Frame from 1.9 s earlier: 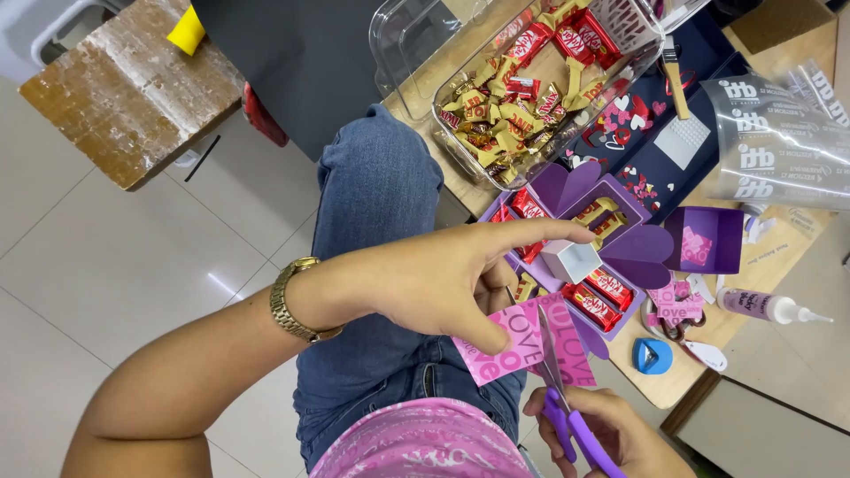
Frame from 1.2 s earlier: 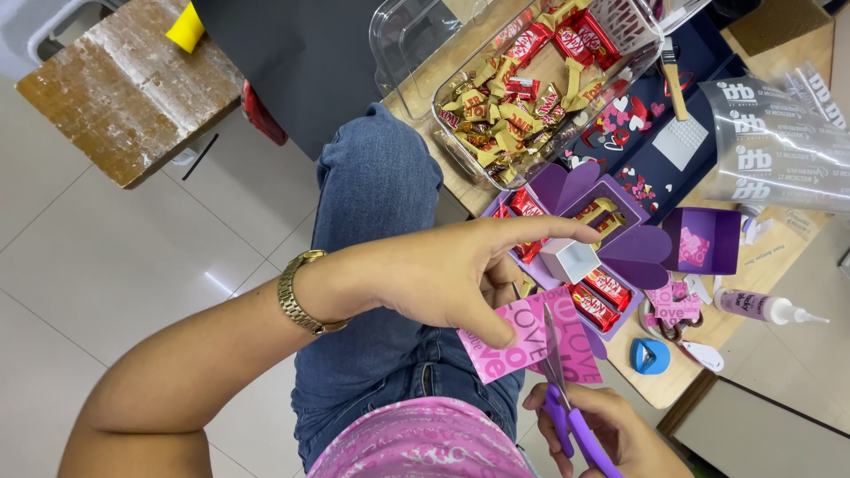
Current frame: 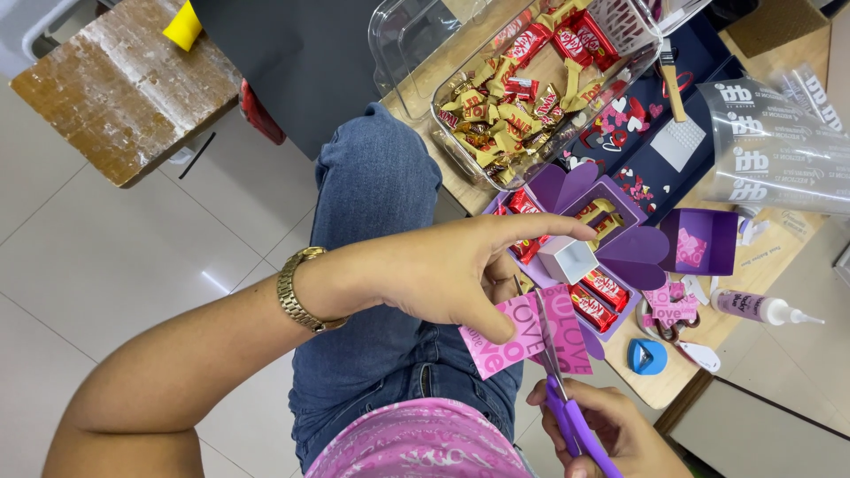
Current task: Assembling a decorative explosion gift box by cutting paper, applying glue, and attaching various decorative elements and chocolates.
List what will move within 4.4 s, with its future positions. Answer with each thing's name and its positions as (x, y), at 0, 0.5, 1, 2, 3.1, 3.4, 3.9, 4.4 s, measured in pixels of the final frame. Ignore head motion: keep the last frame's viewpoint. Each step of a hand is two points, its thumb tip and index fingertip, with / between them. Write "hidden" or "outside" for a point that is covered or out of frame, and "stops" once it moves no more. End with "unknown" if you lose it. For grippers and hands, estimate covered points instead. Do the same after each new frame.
purple-handled scissors: (560, 394) (557, 391) (553, 390) (631, 369) (686, 370) (666, 366) (711, 401) (742, 434)
pink love-print card with white back: (505, 337) (502, 335) (498, 335) (624, 267) (762, 296) (720, 282) (701, 251) hidden
pink love-print paper offcut: (567, 331) (561, 325) (557, 323) (621, 302) (818, 310) (775, 294) (757, 251) (717, 324)
left hand: (504, 336)/(595, 243) (501, 335)/(593, 242) (497, 334)/(586, 258) (624, 264)/(630, 252) (766, 285)/(822, 289) (743, 275)/(790, 282) (709, 229)/(761, 224) (702, 301)/(742, 290)
right hand: (571, 465)/(525, 403) (565, 465)/(528, 405) (557, 463)/(529, 410) (612, 414)/(598, 373) (675, 413)/(641, 371) (643, 409)/(624, 368) (669, 438)/(665, 393) (692, 443)/(702, 416)

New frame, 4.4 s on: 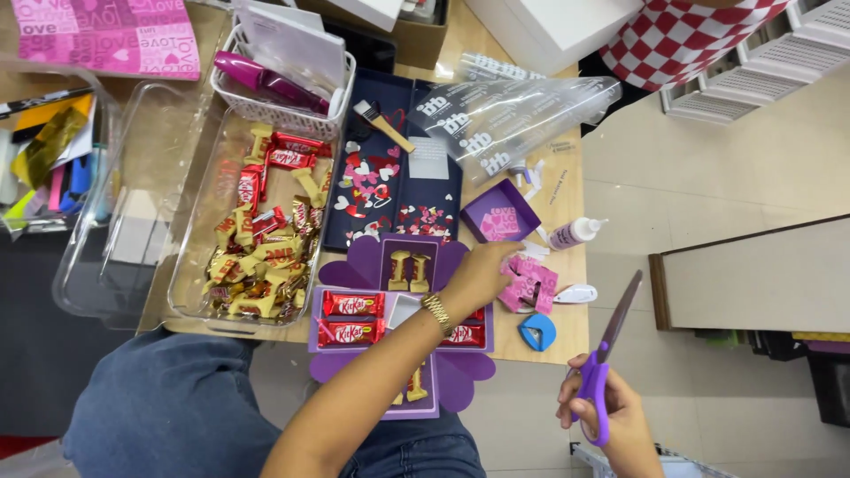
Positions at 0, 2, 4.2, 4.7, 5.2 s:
pink love-print card with white back: hidden (21, 387) outside (16, 390) (18, 385)
pink love-print paper offcut: (529, 283) (509, 280) stops
left hand: (505, 275)/(524, 244) (33, 390)/(20, 350) outside/(35, 380) (2, 383)/(51, 397) (5, 380)/(53, 391)
right hand: (570, 402)/(570, 367) (314, 344)/(315, 361) unknown

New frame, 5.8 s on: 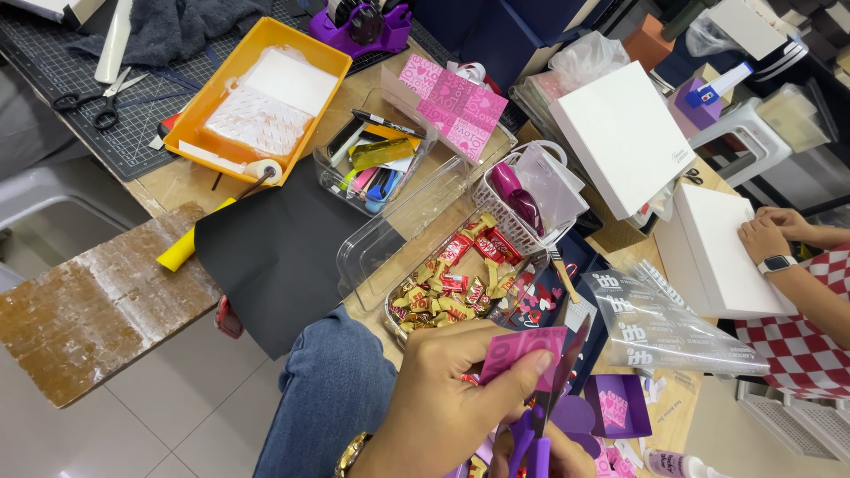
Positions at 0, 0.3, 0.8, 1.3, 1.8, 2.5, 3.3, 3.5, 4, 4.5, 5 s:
purple-handled scissors: (538, 421) (541, 416) (540, 413) (538, 412) (608, 438) (635, 450) (616, 401) stops
pink love-print card with white back: (522, 358) (527, 361) (525, 358) (525, 359) (519, 342) (526, 330) (576, 370) (626, 415) (619, 412) (635, 421) (634, 422)
blue corner punch: hidden hidden hidden hidden hidden outside outside outside (669, 453) (663, 441) (651, 436)
left hand: (544, 354)/(534, 371) (546, 357)/(533, 374) (545, 355)/(530, 376) (545, 357)/(526, 378) (549, 346)/(545, 348) (540, 331)/(554, 318) (584, 388)/(579, 358) (629, 443)/(614, 361) (613, 414)/(620, 396) (618, 421)/(613, 407) (625, 426)/(614, 417)
right hand: (511, 432)/(492, 412) (501, 442)/(498, 467) (510, 422)/(499, 454) (494, 457)/(500, 416) (556, 467)/(559, 419) outside/(650, 459) outside outside outside/(673, 449) (657, 468)/(663, 436) (650, 465)/(659, 429)

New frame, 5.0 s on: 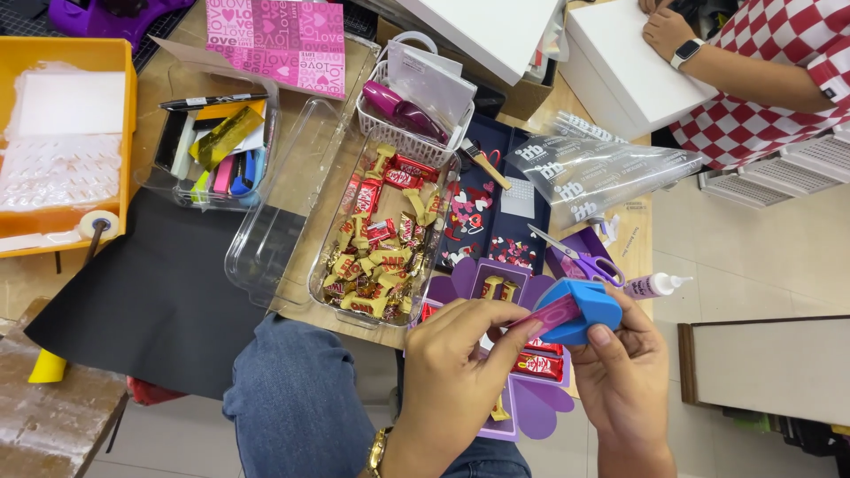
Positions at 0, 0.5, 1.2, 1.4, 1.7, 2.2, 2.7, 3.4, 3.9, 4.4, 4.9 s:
pink love-print card with white back: (546, 317) (530, 314) (526, 329) (524, 332) (523, 332) (528, 328) (527, 336) (526, 289) (516, 297) (502, 285) (505, 298)
blue corner punch: (579, 311) (597, 303) (581, 325) (575, 329) (572, 328) (576, 325) (536, 393) hidden hidden hidden (552, 296)
left hand: (539, 325)/(526, 321) (520, 320)/(515, 308) (516, 341)/(503, 270) (517, 342)/(505, 275) (518, 343)/(508, 283) (521, 338)/(511, 286) (523, 341)/(531, 298) (513, 305)/(507, 275) (520, 313)/(514, 277) (494, 302)/(484, 279) (497, 312)/(484, 297)
right hand: (597, 329)/(600, 287) (613, 317)/(604, 287) (596, 337)/(599, 296) (592, 340)/(594, 300) (588, 339)/(590, 299) (597, 335)/(596, 299) (562, 401)/(542, 354) unknown

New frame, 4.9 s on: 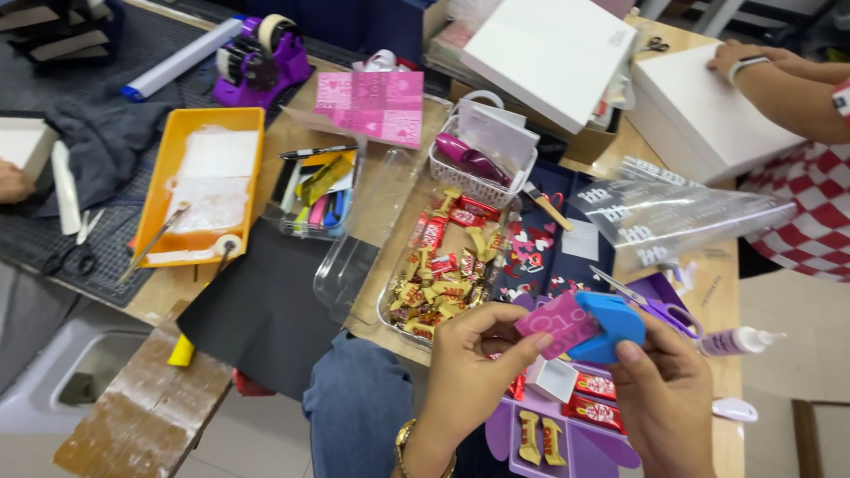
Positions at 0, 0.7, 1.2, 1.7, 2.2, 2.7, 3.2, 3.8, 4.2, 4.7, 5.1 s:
pink love-print card with white back: (558, 325) (563, 326) (552, 324) (561, 321) (571, 328) (573, 337) (572, 338) (573, 342) (555, 320) (540, 324) (595, 400)
blue corner punch: (606, 328) (608, 330) (628, 316) (632, 325) (627, 330) (622, 336) (618, 335) (632, 340) (711, 352) (678, 428) (678, 426)
left hand: (549, 337)/(538, 324) (557, 338)/(544, 332) (547, 334)/(543, 331) (550, 334)/(548, 320) (557, 338)/(553, 345) (561, 348)/(546, 354) (560, 349)/(547, 355) (561, 354)/(552, 354) (542, 336)/(540, 331) (533, 341)/(529, 333) (581, 404)/(581, 400)
right hand: (623, 345)/(621, 305) (623, 343)/(622, 304) (644, 333)/(638, 304) (654, 337)/(647, 303) (646, 341)/(642, 306) (639, 344)/(634, 308) (638, 344)/(630, 310) (657, 350)/(650, 320) (722, 364)/(728, 346) (685, 425)/(689, 423) (638, 420)/(635, 399)

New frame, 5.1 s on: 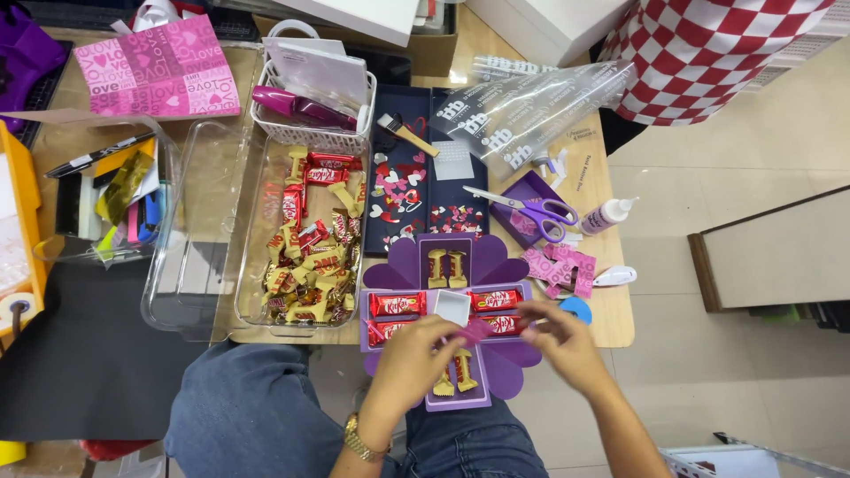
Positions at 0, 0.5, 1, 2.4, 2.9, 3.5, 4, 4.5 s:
pink love-print card with white back: (475, 331) (468, 328) (429, 308) (248, 369) (163, 427) (220, 386) (395, 311) (401, 311)
white and magenta glue tape runner: (615, 276) (615, 276) (615, 276) (615, 276) (608, 279) (613, 287) (505, 311) (431, 356)
left hand: (462, 340)/(465, 334) (451, 333)/(481, 319) (427, 316)/(438, 289) (240, 358)/(261, 325) (130, 437)/(155, 393) (220, 415)/(216, 345) (392, 328)/(398, 288) (397, 324)/(405, 278)
right hand: (528, 329)/(523, 309) (482, 341)/(485, 337) (473, 336)/(469, 331) (626, 292)/(631, 282) (616, 296)/(606, 272) (619, 291)/(619, 278) (533, 313)/(522, 292) (469, 345)/(458, 335)

